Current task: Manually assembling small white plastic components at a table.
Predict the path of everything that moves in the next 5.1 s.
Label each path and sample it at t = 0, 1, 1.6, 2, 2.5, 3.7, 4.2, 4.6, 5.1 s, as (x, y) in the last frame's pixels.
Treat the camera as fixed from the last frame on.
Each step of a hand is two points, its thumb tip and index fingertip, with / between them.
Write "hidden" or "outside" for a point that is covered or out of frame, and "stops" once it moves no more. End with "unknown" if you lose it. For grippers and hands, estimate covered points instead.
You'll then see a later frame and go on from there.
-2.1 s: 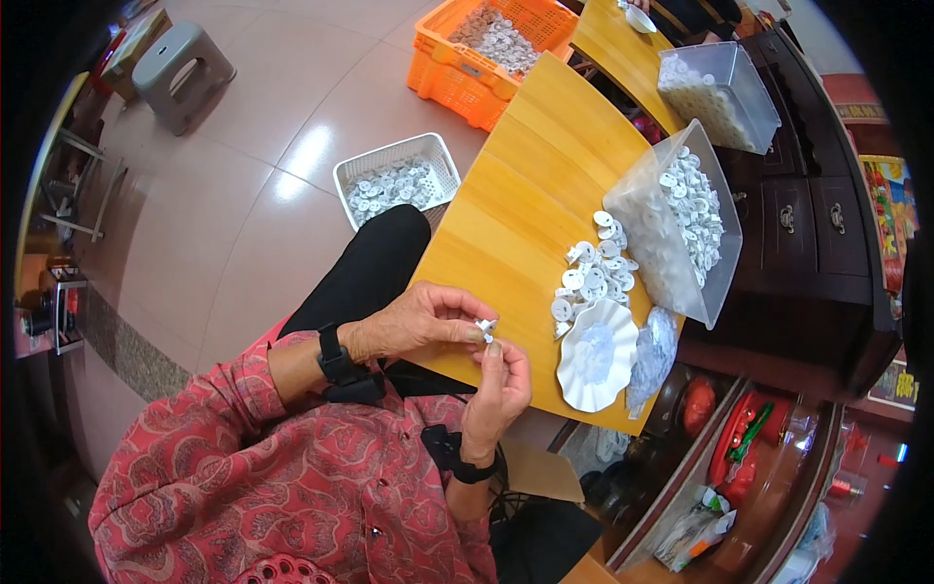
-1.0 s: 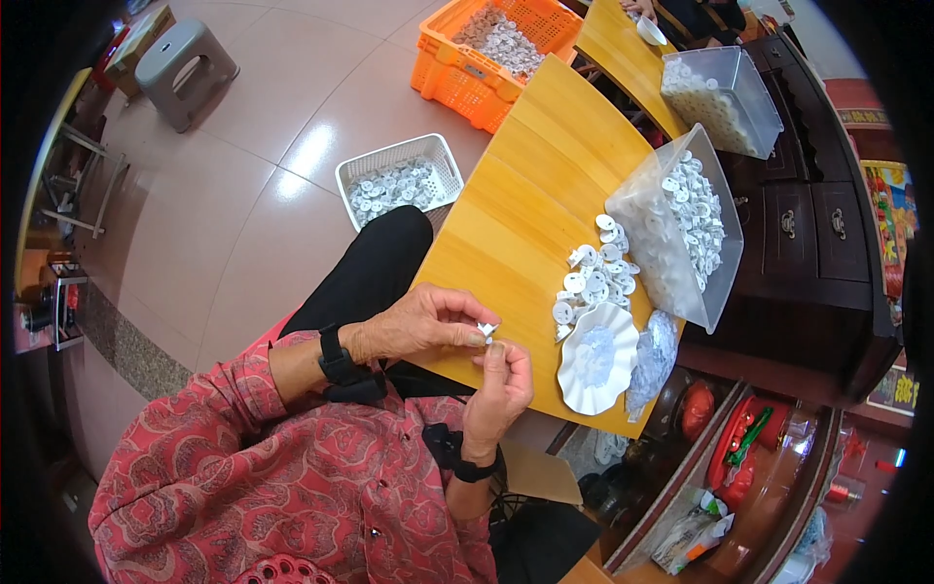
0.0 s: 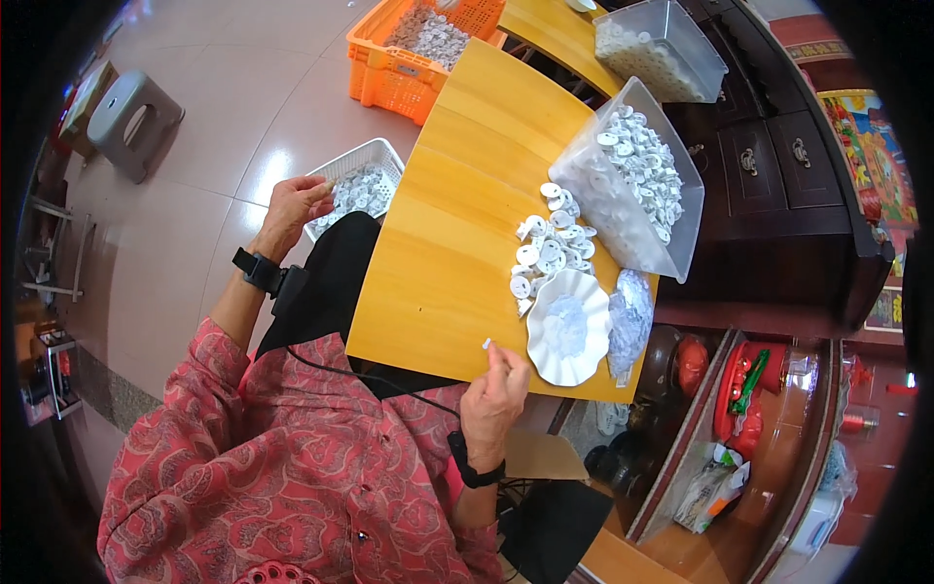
white round plastic component: (520, 286) hidden (459, 321) (456, 322) (452, 322) (446, 318) (439, 308) hidden hidden
white round plastic component: (524, 307) (524, 307) (524, 307) (524, 307) (524, 307) (524, 307) (524, 307) (521, 313) (497, 305)
tiny white plastic pin: (487, 345) hidden (474, 342) (466, 334) hidden hidden hidden hidden hidden
left hand: (329, 180)/(330, 180) (503, 304)/(509, 292) (449, 314)/(448, 314) (442, 322)/(446, 315) (440, 324)/(454, 310) (441, 323)/(455, 313) (436, 316)/(447, 306) (337, 176)/(341, 177) (407, 188)/(405, 179)
right hand: (491, 371)/(498, 347) (468, 381)/(470, 378) (478, 350)/(482, 347) (468, 338)/(472, 339) (462, 339)/(468, 338) (454, 334)/(462, 335) (449, 327)/(455, 331) (510, 331)/(518, 320) (487, 336)/(489, 319)

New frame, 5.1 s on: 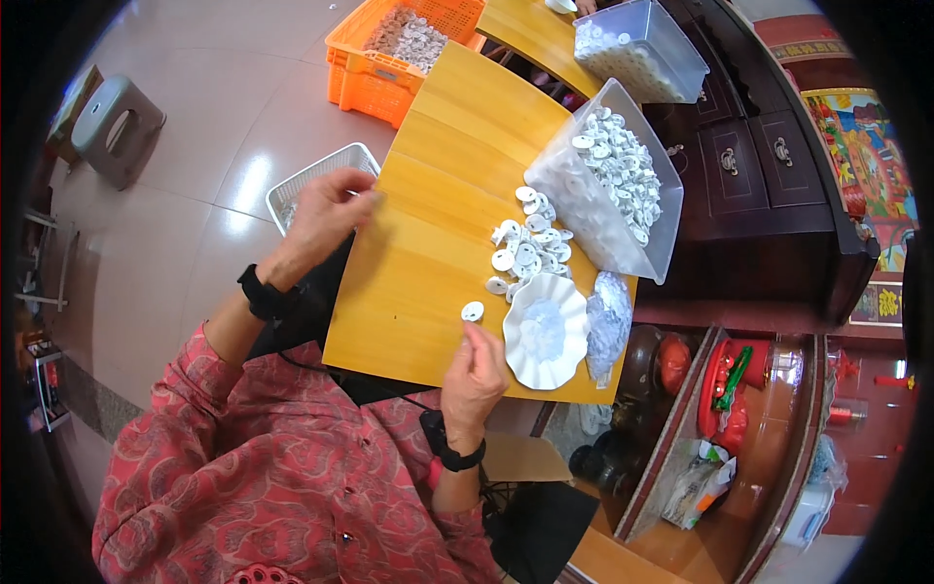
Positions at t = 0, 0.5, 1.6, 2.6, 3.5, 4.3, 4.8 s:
white round plastic component: (471, 311) hidden (425, 316) (425, 320) (411, 331) (408, 324) (423, 325)
tiny white plastic pin: hidden hidden (475, 339) hidden hidden hidden (439, 335)
left hand: (379, 196)/(379, 186) (466, 332)/(482, 316) (418, 329)/(427, 306) (418, 326)/(434, 312) (424, 347)/(431, 333) (424, 331)/(425, 330) (412, 306)/(432, 307)
right hand: (463, 342)/(464, 325) (483, 342)/(532, 331) (484, 360)/(490, 348) (437, 387)/(439, 380) (445, 347)/(472, 323) (434, 343)/(437, 339) (443, 344)/(447, 343)

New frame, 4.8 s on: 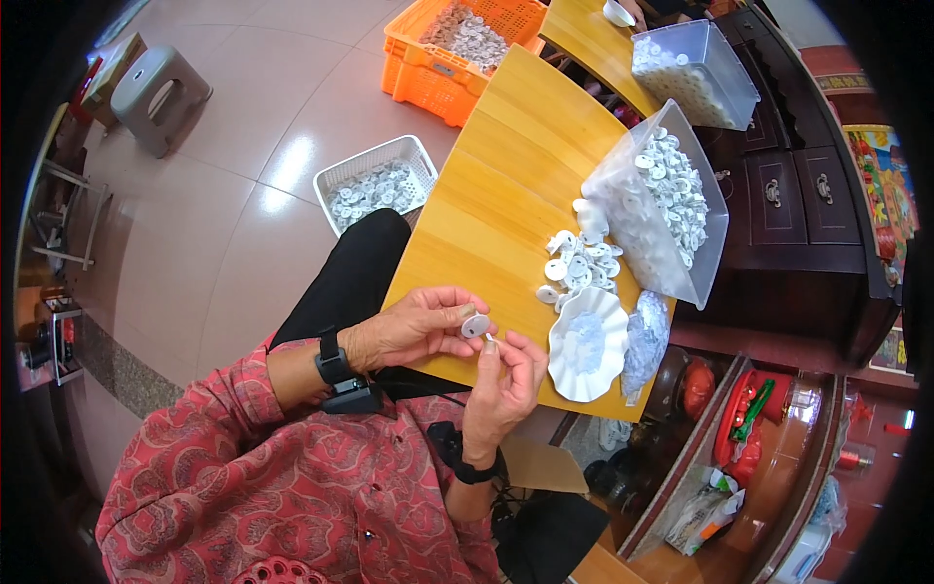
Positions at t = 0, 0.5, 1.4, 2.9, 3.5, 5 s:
white scalloped dish: (588, 345) (588, 345) (588, 345) (588, 345) (588, 345) (585, 394)
white round plastic component: (474, 326) (477, 329) (478, 327) (477, 321) (416, 211) hidden
left hand: (467, 306)/(485, 309) (468, 310)/(484, 310) (471, 319)/(483, 316) (467, 309)/(482, 307) (406, 198)/(413, 197) (558, 318)/(583, 297)
right hand: (492, 347)/(496, 346) (485, 340)/(494, 341) (482, 337)/(490, 339) (485, 331)/(485, 333) (496, 342)/(493, 343) (565, 438)/(570, 425)

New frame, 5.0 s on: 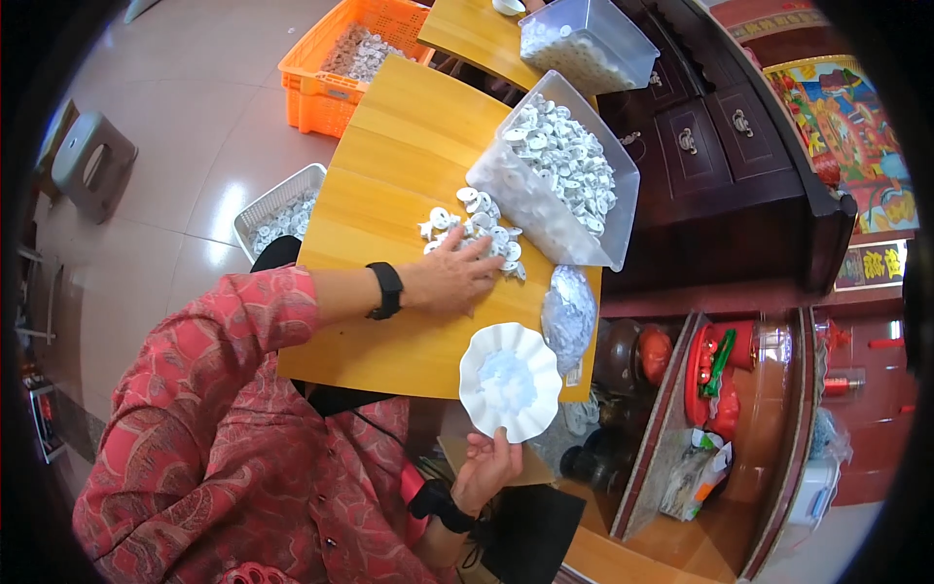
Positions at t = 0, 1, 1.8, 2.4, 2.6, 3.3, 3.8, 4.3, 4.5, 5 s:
white scalloped dish: (509, 381) (536, 369) (549, 374) (515, 382) (525, 380) (553, 363) stops
pile of white round plastic components: (473, 234) (441, 231) stops
left hand: (470, 310)/(491, 284) (430, 349)/(447, 317) (415, 351)/(428, 323) (419, 341)/(424, 320) (415, 340)/(422, 323) (403, 331)/(419, 313) (370, 297)/(385, 265) (366, 306)/(392, 278) (317, 356)/(385, 343) outside
right hand: (503, 430)/(508, 416) (526, 413)/(528, 404) (537, 416)/(536, 408) (512, 430)/(507, 422) (518, 423)/(516, 415) (547, 402)/(535, 400) (497, 359)/(502, 345) (499, 374)/(505, 354) stops

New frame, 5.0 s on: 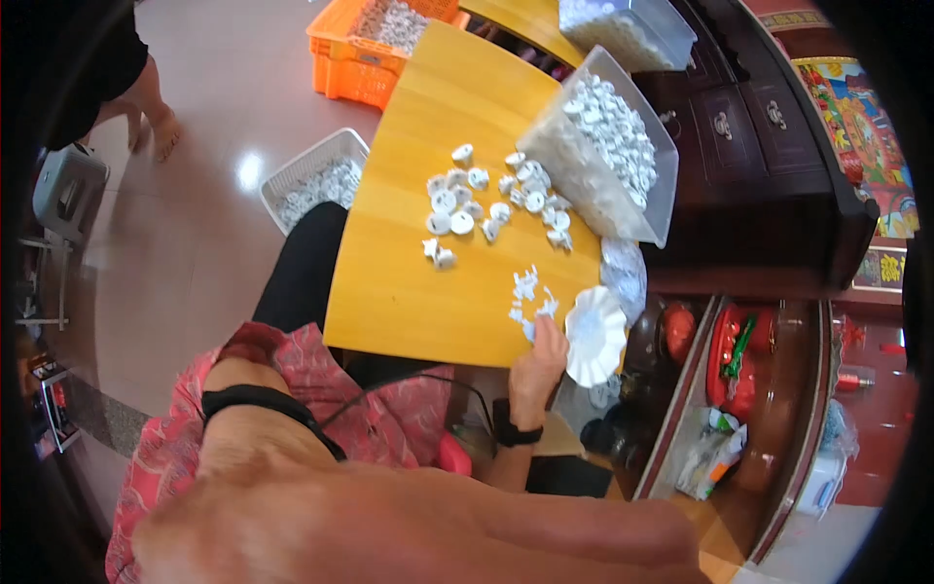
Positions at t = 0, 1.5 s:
left hand: outside (235, 289)/(361, 314)
right hand: (540, 345)/(544, 320) (519, 340)/(529, 309)

